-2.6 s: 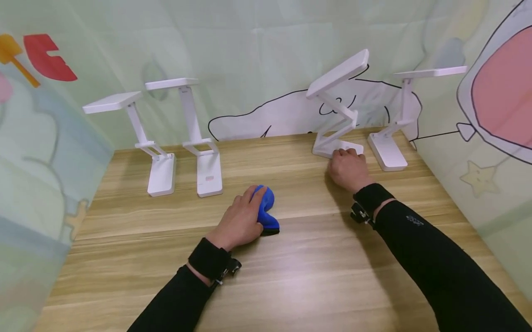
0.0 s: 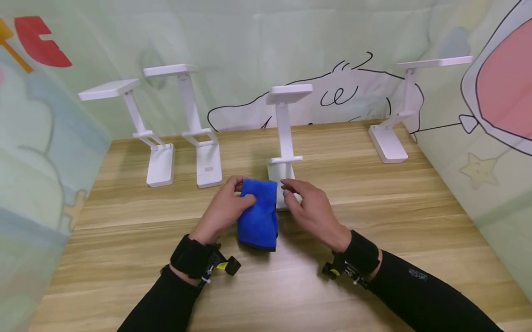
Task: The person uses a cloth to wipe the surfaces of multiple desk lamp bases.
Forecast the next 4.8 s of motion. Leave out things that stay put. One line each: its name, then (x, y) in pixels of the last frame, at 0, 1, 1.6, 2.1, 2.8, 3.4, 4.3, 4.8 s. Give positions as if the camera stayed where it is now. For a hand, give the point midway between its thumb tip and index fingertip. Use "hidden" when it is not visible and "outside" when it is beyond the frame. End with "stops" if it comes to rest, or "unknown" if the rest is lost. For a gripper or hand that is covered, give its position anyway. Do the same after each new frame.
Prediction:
blue cleaning cloth: (258, 214) (302, 187) (297, 179) (289, 175) (287, 186) (299, 196) (301, 186) (304, 184)
left hand: (260, 187) (279, 180) (288, 199) (286, 200) (287, 202) (287, 199) stops
right hand: (287, 188) (307, 180) (303, 182) (293, 174) (287, 179) (296, 186) (299, 177) (296, 169)

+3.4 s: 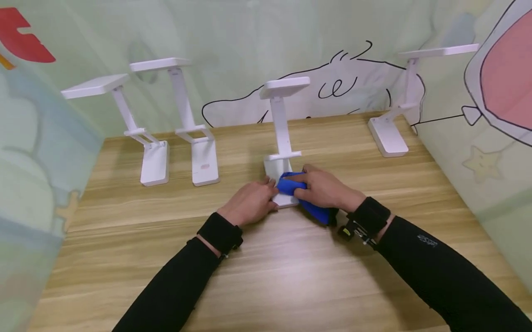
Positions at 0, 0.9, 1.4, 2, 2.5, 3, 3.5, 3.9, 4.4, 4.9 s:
blue cleaning cloth: (298, 193) (299, 183) (302, 181) (300, 191) (301, 188) (308, 184) (301, 178) (306, 198) (317, 197) (297, 180)
left hand: (285, 197) (285, 194) (285, 194) (285, 194) (284, 194) (285, 194) (284, 193) (284, 193) (282, 192) (276, 184)
right hand: (294, 183) (297, 174) (294, 166) (296, 180) (296, 176) (309, 165) (298, 161) (305, 181) (309, 183) (296, 175)

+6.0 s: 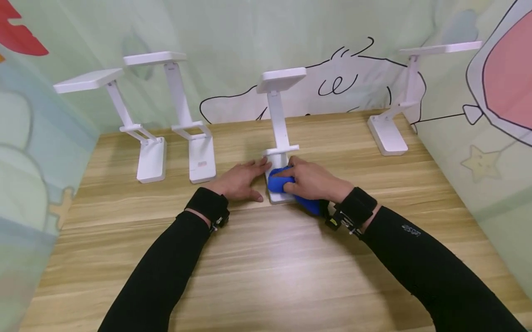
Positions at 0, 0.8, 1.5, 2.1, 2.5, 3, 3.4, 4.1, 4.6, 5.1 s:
blue cleaning cloth: (287, 184) (292, 185) (294, 211) (317, 180) (306, 190) (299, 170) (312, 183) (309, 212) (270, 199) (253, 179)
left hand: (274, 181) (273, 180) (273, 180) (272, 179) (273, 180) (274, 180) (274, 181) (267, 171) (280, 175) (257, 176)
right hand: (284, 183) (293, 185) (298, 213) (312, 165) (302, 184) (302, 157) (303, 172) (300, 187) (280, 177) (293, 182)

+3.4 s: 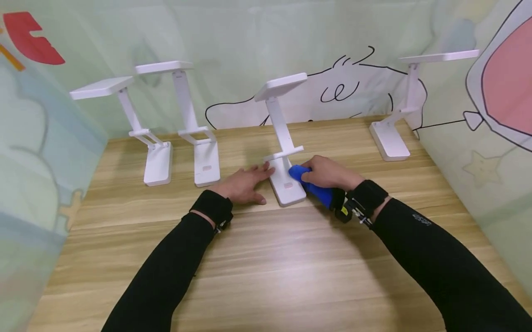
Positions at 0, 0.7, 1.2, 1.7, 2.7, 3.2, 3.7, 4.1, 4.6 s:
blue cleaning cloth: (314, 187) (310, 215) (272, 202) (256, 182) (272, 175) (274, 176) (261, 158) (261, 169) (263, 183)
left hand: (277, 184) (270, 175) (282, 178) (260, 179) (279, 179) (277, 183) (264, 155) (270, 155) (269, 172)
right hand: (305, 176) (302, 190) (283, 180) (295, 186) (292, 193) stops

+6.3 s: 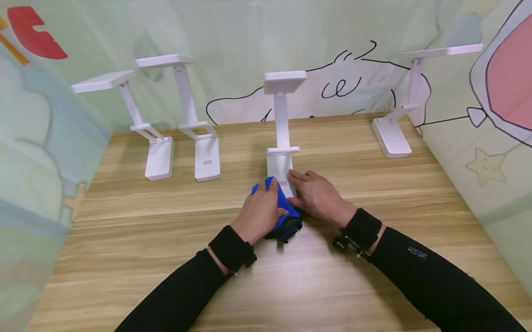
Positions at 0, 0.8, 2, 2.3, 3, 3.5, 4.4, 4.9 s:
blue cleaning cloth: (281, 207) (268, 199) (257, 226) (257, 226) (261, 222) (261, 221) (260, 217) (261, 212)
white folding desk lamp: (283, 132) (282, 132) (280, 126) (273, 120) (254, 110) (247, 107) stops
left hand: (287, 194) (272, 184) (268, 226) (270, 226) (272, 221) (272, 221) (271, 215) (272, 210)
right hand: (293, 188) (292, 189) (290, 188) (284, 180) (270, 168) (264, 165) (265, 164) (293, 161)

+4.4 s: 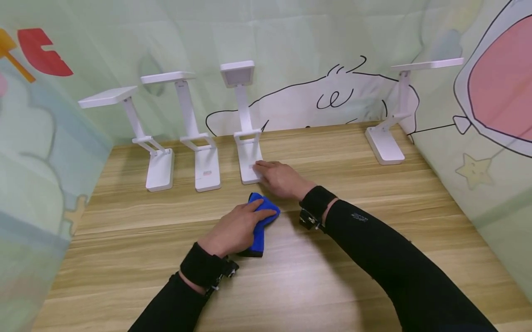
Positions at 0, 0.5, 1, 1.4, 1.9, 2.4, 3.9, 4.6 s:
white folding desk lamp: (403, 104) (403, 104) (403, 104) (402, 103) (402, 103) (396, 105) (337, 128) (317, 135)
left hand: (271, 222) (271, 217) (267, 210) (267, 210) (266, 211) (265, 211) (262, 215) (262, 218)
right hand: (263, 172) (291, 169) (339, 162) (369, 165) (368, 164) (362, 167) (312, 192) (303, 203)

